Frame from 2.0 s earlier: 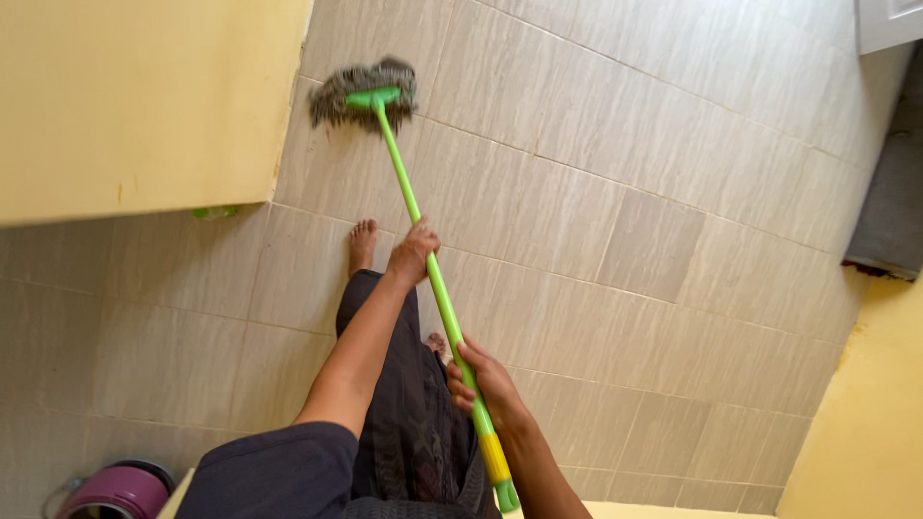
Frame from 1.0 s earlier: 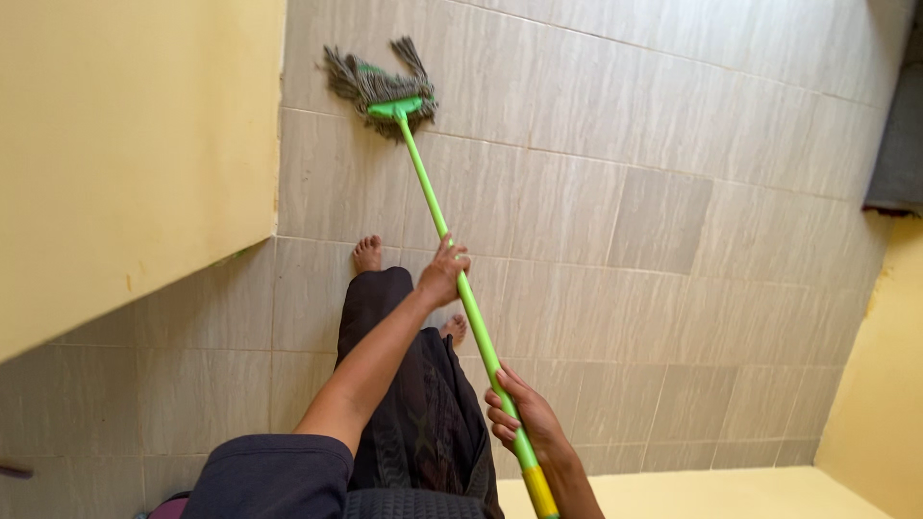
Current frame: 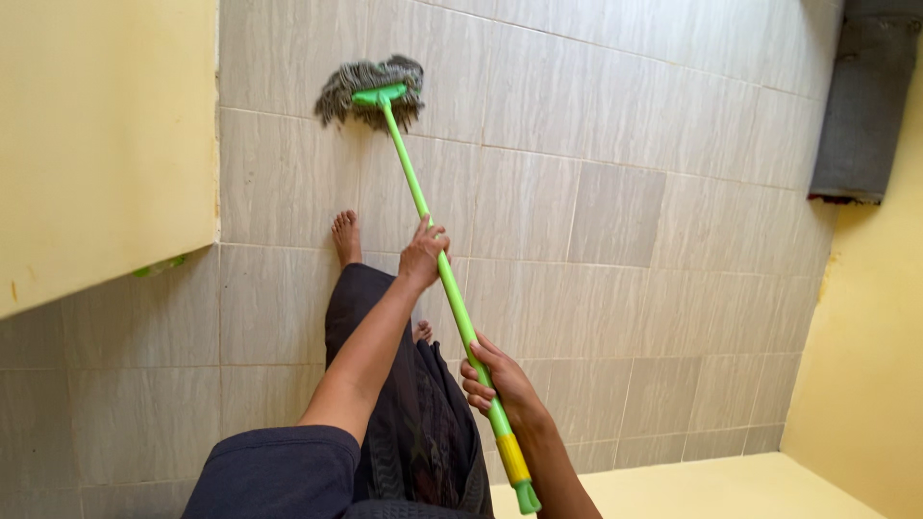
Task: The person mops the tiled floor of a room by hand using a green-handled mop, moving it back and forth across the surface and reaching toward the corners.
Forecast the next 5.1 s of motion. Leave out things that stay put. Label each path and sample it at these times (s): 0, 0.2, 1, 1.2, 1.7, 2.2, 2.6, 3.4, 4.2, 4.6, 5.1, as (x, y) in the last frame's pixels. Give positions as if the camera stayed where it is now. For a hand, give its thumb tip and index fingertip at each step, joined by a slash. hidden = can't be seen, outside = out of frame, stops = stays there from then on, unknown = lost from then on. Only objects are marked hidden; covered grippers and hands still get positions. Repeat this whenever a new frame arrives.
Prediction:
green-handled string mop: (424, 213) (375, 129) (369, 159) (405, 212) (469, 319) (476, 298) (424, 199) (431, 167) (544, 379) (542, 324) (516, 163)
left hand: (445, 258)/(442, 254) (397, 182)/(401, 180) (401, 225)/(404, 219) (436, 282)/(436, 270) (499, 385)/(499, 371) (522, 339)/(515, 339) (455, 245)/(454, 246) (456, 241)/(453, 215) (569, 462)/(556, 416) (542, 382)/(542, 357) (499, 218)/(507, 205)
right hand: (475, 344)/(463, 325) (430, 258)/(422, 245) (434, 295)/(423, 286) (474, 362)/(463, 354) (559, 484)/(543, 475) (594, 441)/(572, 422) (494, 331)/(483, 316) (479, 290)/(468, 282) (603, 518)/(589, 512) (607, 462)/(598, 466) (542, 277)/(532, 281)

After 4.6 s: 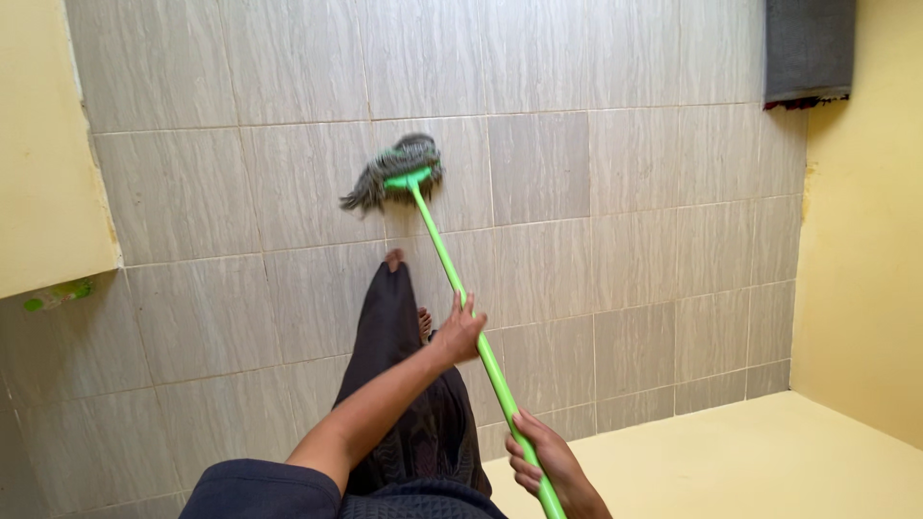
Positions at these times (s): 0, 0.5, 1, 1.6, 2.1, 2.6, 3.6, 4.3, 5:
green-handled string mop: (457, 285) (410, 127) (444, 185) (521, 302) (540, 317) (502, 146) (612, 293) (620, 263) (547, 126)
left hand: (481, 348)/(478, 322) (419, 189)/(425, 174) (458, 242)/(460, 227) (544, 364)/(539, 338) (550, 366)/(549, 354) (494, 185)/(502, 174) (639, 369)/(628, 325) (621, 316)/(610, 294) (544, 190)/(544, 157)
right hand: (518, 414)/(511, 421) (439, 235)/(432, 241) (497, 317)/(484, 309) (609, 450)/(594, 446) (640, 461)/(616, 447) (543, 258)/(530, 253) unknown

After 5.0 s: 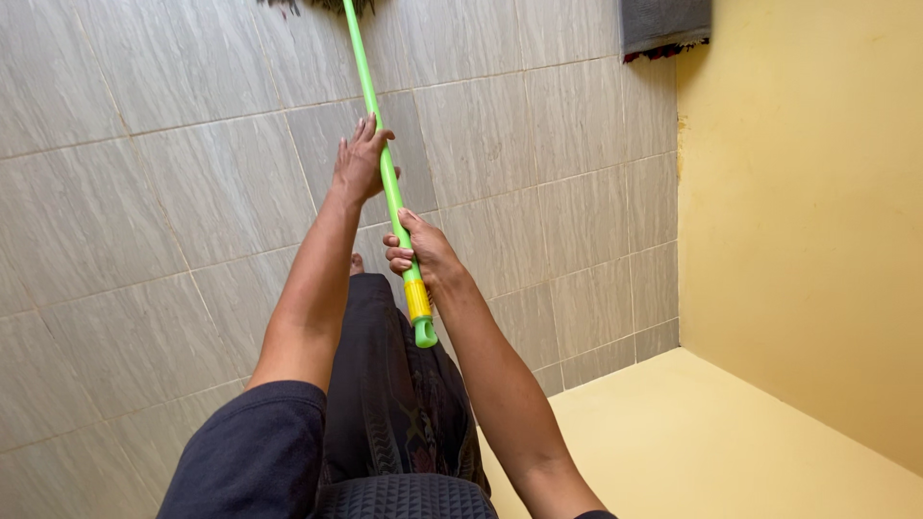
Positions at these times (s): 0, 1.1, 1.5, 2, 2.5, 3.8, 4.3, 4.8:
green-handled string mop: (372, 107) (566, 343) (511, 277) (459, 171) (529, 224) (590, 184) (594, 163) (675, 292)
left hand: (398, 178)/(391, 140) (589, 368)/(579, 359) (521, 299)/(518, 289) (470, 214)/(467, 196) (544, 272)/(540, 254) (578, 227)/(583, 217) (588, 213)/(590, 201) (678, 333)/(676, 319)
right hand: (405, 214)/(397, 218) (678, 458)/(666, 464) (590, 375)/(576, 373) (538, 262)/(526, 264) (619, 317)/(614, 331) (659, 290)/(649, 296) (667, 271)/(648, 278) (775, 403)/(747, 399)

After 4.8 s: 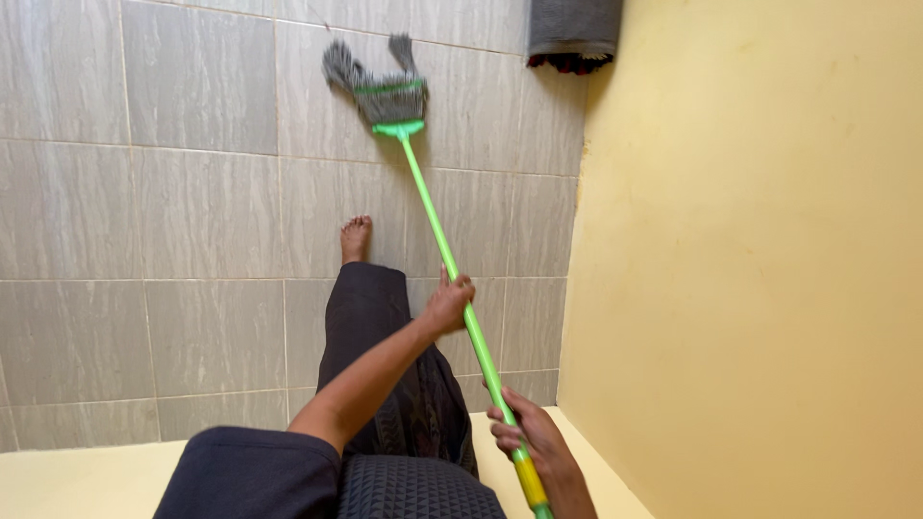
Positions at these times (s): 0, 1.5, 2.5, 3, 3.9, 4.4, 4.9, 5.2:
green-handled string mop: (450, 264) (431, 85) (529, 360) (507, 315) (420, 144) (484, 298) (486, 325) (476, 298)
left hand: (468, 320)/(466, 303) (433, 153)/(438, 140) (542, 412)/(541, 397) (515, 358)/(516, 350) (435, 195)/(437, 186) (500, 344)/(500, 334) (503, 362)/(504, 357) (491, 337)/(492, 328)
right hand: (506, 389)/(486, 385) (461, 203)/(444, 202) (599, 501)/(576, 492) (564, 442)/(551, 440) (476, 251)/(459, 253) (552, 418)/(532, 415) (556, 459)/(540, 453) (538, 415)/(524, 415)

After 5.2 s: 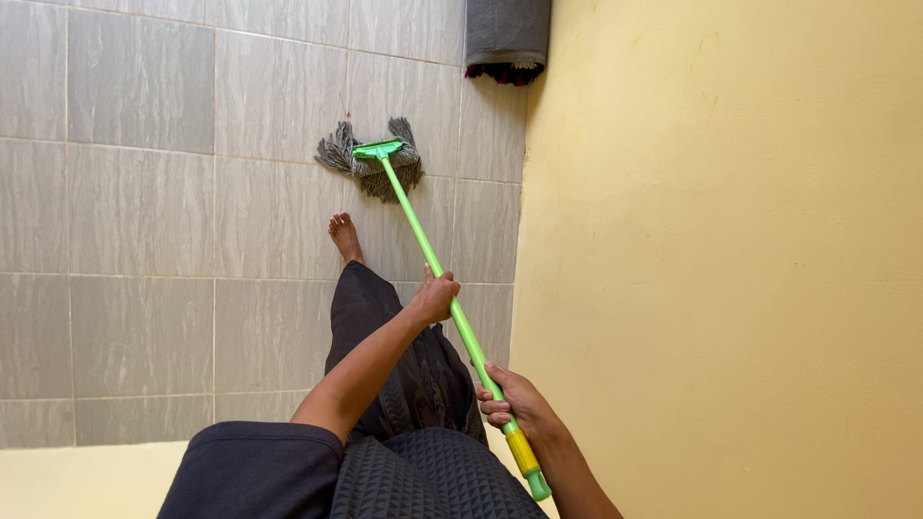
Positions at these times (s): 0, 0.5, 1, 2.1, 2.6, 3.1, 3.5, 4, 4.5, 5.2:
green-handled string mop: (433, 261) (438, 268) (447, 274) (378, 114) (430, 226) (459, 306) (382, 172) (393, 167) (486, 300) (474, 250)
left hand: (451, 308)/(451, 298) (464, 321)/(460, 313) (471, 325)/(468, 316) (395, 174)/(397, 168) (445, 279)/(447, 273) (471, 348)/(474, 344) (398, 215)/(403, 213) (406, 223)/(409, 214) (491, 361)/(494, 353) (468, 301)/(472, 297)
right hand: (488, 362)/(476, 366) (506, 376)/(494, 384) (520, 375)/(505, 381) (425, 208)/(410, 211) (480, 334)/(462, 335) (519, 417)/(507, 416) (434, 265)/(425, 271) (451, 277)/(437, 281) (535, 440)/(519, 439) (496, 366)/(482, 363)

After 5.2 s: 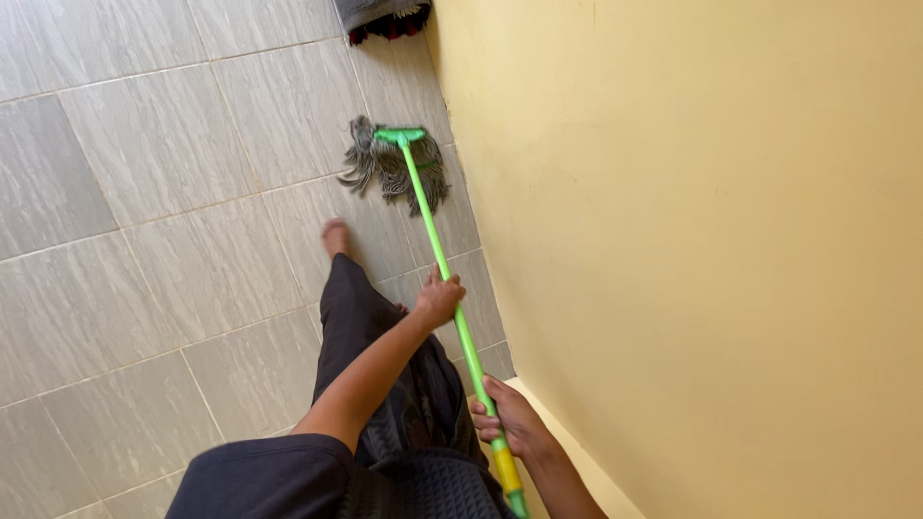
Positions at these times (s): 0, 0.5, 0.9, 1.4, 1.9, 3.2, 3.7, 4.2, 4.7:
green-handled string mop: (440, 257) (393, 189) (430, 298) (429, 304) (407, 249) (366, 208) (394, 236) (418, 299) (401, 276)
left hand: (453, 305)/(457, 299) (403, 234)/(407, 232) (444, 341)/(448, 337) (450, 340)/(451, 336) (436, 279)/(435, 275) (413, 213)/(402, 215) (437, 252)/(430, 252) (454, 309)/(447, 308) (434, 284)/(429, 280)
right hand: (489, 379)/(475, 377) (433, 301)/(423, 302) (491, 417)/(477, 416) (497, 425)/(482, 419) (479, 366)/(468, 366) (445, 315)/(440, 313) (468, 366)/(447, 346) (486, 397)/(471, 389) (476, 363)/(463, 372)

